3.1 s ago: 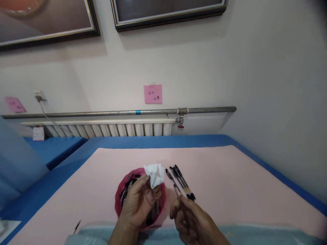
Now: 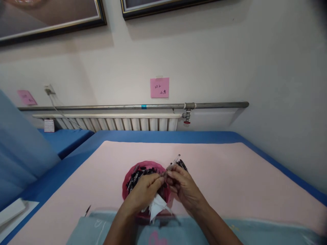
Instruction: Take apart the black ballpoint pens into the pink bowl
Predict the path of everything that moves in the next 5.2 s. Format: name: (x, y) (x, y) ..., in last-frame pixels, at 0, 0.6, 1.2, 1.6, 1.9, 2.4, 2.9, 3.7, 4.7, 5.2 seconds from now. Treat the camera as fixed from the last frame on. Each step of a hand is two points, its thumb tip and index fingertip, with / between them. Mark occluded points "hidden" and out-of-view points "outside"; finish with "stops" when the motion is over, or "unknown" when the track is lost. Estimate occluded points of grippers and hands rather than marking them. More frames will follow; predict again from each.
crumpled white tissue: (158, 206) (156, 206) (135, 203) (138, 203) (141, 203) (139, 194) (129, 192) (138, 193) (136, 191) (135, 192)
black ballpoint pen: (172, 166) (169, 169) (160, 177) hidden hidden hidden hidden hidden hidden hidden
black ballpoint pen: (182, 177) (182, 177) (182, 177) (179, 173) (178, 171) (161, 188) (165, 186) (159, 188) (156, 185) (157, 189)
left hand: (164, 178)/(158, 188) (164, 184)/(156, 186) (148, 178)/(141, 184) unknown
right hand: (167, 172)/(169, 172) (164, 173)/(166, 174) (158, 183)/(160, 178) (181, 177)/(177, 176) (181, 178)/(175, 177) (165, 191)/(162, 189) (168, 187)/(164, 185) (161, 190)/(160, 185) (154, 186)/(154, 188) (155, 183)/(154, 188)

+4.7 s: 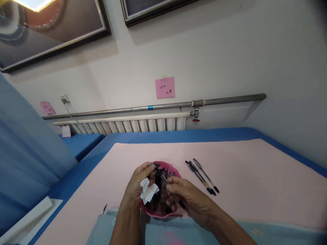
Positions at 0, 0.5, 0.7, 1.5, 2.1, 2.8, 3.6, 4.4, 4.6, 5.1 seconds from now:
crumpled white tissue: (149, 191) (148, 192) (147, 191) (144, 192) (151, 197) (141, 194) (168, 219) (164, 218) (159, 217) (145, 205)
black ballpoint pen: (168, 185) (169, 188) (168, 189) (174, 190) (168, 193) (173, 185) (187, 171) (185, 174) (186, 172) (189, 169)
left hand: (157, 166)/(154, 169) (157, 166)/(154, 170) (156, 166)/(154, 169) (153, 170)/(149, 174) (165, 172)/(161, 172) (150, 171)/(148, 175) (179, 187)/(175, 195) (179, 190)/(175, 195) (178, 186)/(173, 195) (163, 178)/(159, 182)
right hand: (166, 186)/(166, 188) (166, 183)/(166, 188) (166, 185)/(165, 187) (173, 187)/(173, 187) (166, 190)/(169, 190) (172, 186)/(172, 185) (183, 172)/(185, 174) (181, 173)/(183, 174) (181, 173)/(183, 173) (184, 171)/(186, 174)

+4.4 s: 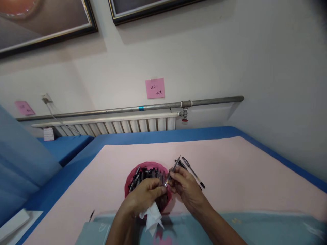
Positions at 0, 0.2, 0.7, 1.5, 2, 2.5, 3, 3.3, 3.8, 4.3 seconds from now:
crumpled white tissue: (153, 218) (147, 218) (133, 207) (139, 193) (127, 185) (139, 187) (138, 190) (142, 201) (142, 198) (129, 198)
black ballpoint pen: (172, 172) (173, 171) (176, 167) (154, 187) (162, 182) (162, 190) hidden hidden hidden hidden
black ballpoint pen: (186, 175) (186, 175) (186, 175) (186, 175) (186, 175) (186, 175) (183, 171) (181, 172) (161, 182) (167, 184)
left hand: (167, 188)/(163, 193) (166, 185)/(162, 194) (152, 178)/(148, 182) (149, 168)/(144, 170) (131, 162)/(127, 169) (142, 167)/(140, 170) (141, 169)/(139, 174) (145, 183)/(142, 183) (150, 170)/(148, 176) (139, 168)/(133, 177)
right hand: (169, 172)/(171, 173) (169, 172)/(172, 172) (172, 170)/(174, 172) (158, 196)/(158, 195) (165, 189)/(163, 188) (165, 180)/(166, 185) (192, 178)/(187, 178) (187, 178)/(184, 181) (167, 187)/(164, 185) (169, 190)/(169, 187)

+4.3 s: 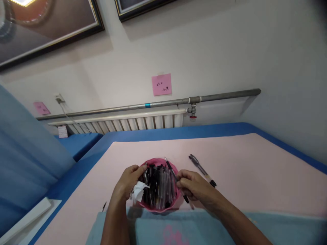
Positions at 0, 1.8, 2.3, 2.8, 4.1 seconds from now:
crumpled white tissue: (138, 192) (147, 193) (147, 193) (146, 192) (142, 190)
black ballpoint pen: (177, 180) (169, 186) (169, 186) (167, 187) (175, 185)
left hand: (147, 163)/(142, 173) (158, 164)/(154, 169) (158, 163)/(154, 170) (158, 164)/(154, 169) (153, 167)/(151, 170)
right hand: (178, 186)/(178, 183) (167, 181)/(168, 188) (166, 186)/(168, 188) (166, 185)/(166, 191) (175, 185)/(176, 185)

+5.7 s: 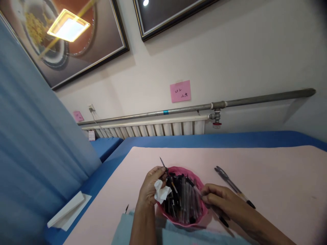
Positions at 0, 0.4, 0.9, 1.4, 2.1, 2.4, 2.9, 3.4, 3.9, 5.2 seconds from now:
crumpled white tissue: (162, 192) (165, 196) (176, 207) (164, 194) (194, 228) (191, 230) (190, 228) (183, 225) (187, 222) (171, 212)
black ballpoint pen: (205, 200) (205, 198) (200, 200) (199, 204) (205, 184) (205, 183) (207, 183) (205, 182) (204, 183) hidden
black ballpoint pen: (232, 187) (232, 187) (232, 187) (232, 187) (232, 187) (232, 187) (232, 187) (232, 187) (232, 187) (225, 180)
left hand: (168, 167)/(164, 172) (173, 172)/(168, 177) (187, 177)/(185, 179) (173, 168)/(168, 175) (201, 198)/(196, 200) (201, 196)/(197, 203) (201, 194)/(197, 202) (200, 189)/(197, 200) (205, 198)/(193, 192) (175, 182)/(171, 191)
right hand: (203, 196)/(205, 199) (203, 194)/(205, 198) (197, 195)/(198, 198) (197, 200)/(199, 201) (203, 181)/(207, 185) (204, 182)/(207, 186) (207, 180)/(209, 183) (205, 181)/(207, 184) (205, 179)/(207, 184) (234, 190)/(229, 188)

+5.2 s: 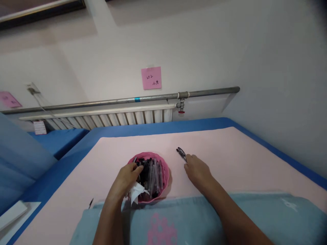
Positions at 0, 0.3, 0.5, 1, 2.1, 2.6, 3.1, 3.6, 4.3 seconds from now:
crumpled white tissue: (137, 193) (137, 192) (138, 191) (121, 180) (136, 187) (135, 187) (134, 187) (129, 181) (138, 191)
black ballpoint pen: (182, 157) (182, 160) (172, 162) (162, 176) (154, 181) (154, 183) (153, 184) (160, 184) (156, 183)
right hand: (188, 163)/(185, 162) (188, 165)/(183, 165) (176, 165)/(171, 165) (166, 179)/(164, 179) (154, 181)/(154, 182) (152, 182)/(156, 186) (154, 180)/(156, 182) (157, 185)/(160, 181) (153, 181)/(157, 181)

